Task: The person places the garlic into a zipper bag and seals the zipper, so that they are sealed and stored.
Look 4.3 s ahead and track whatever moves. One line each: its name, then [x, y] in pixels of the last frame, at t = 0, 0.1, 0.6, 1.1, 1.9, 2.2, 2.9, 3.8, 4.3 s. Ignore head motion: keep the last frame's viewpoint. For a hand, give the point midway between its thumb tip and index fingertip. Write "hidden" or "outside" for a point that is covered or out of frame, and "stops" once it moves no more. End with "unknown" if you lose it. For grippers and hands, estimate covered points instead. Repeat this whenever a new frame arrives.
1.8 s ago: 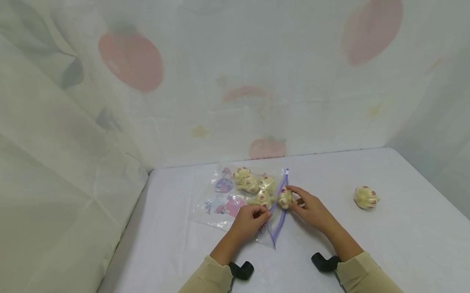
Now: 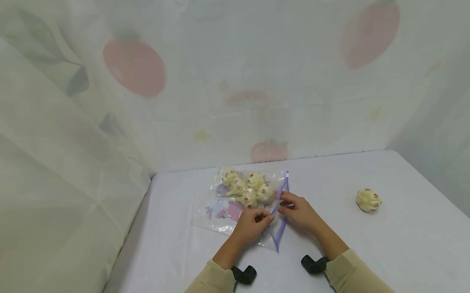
garlic bulb: [368, 200] [368, 200] [368, 200] [354, 198] [331, 193] [322, 194] [302, 195] [278, 206] [271, 203]
right hand: [272, 203] [277, 200] [317, 181] [344, 192] [317, 196] [314, 197] [299, 197] [278, 213] [273, 216]

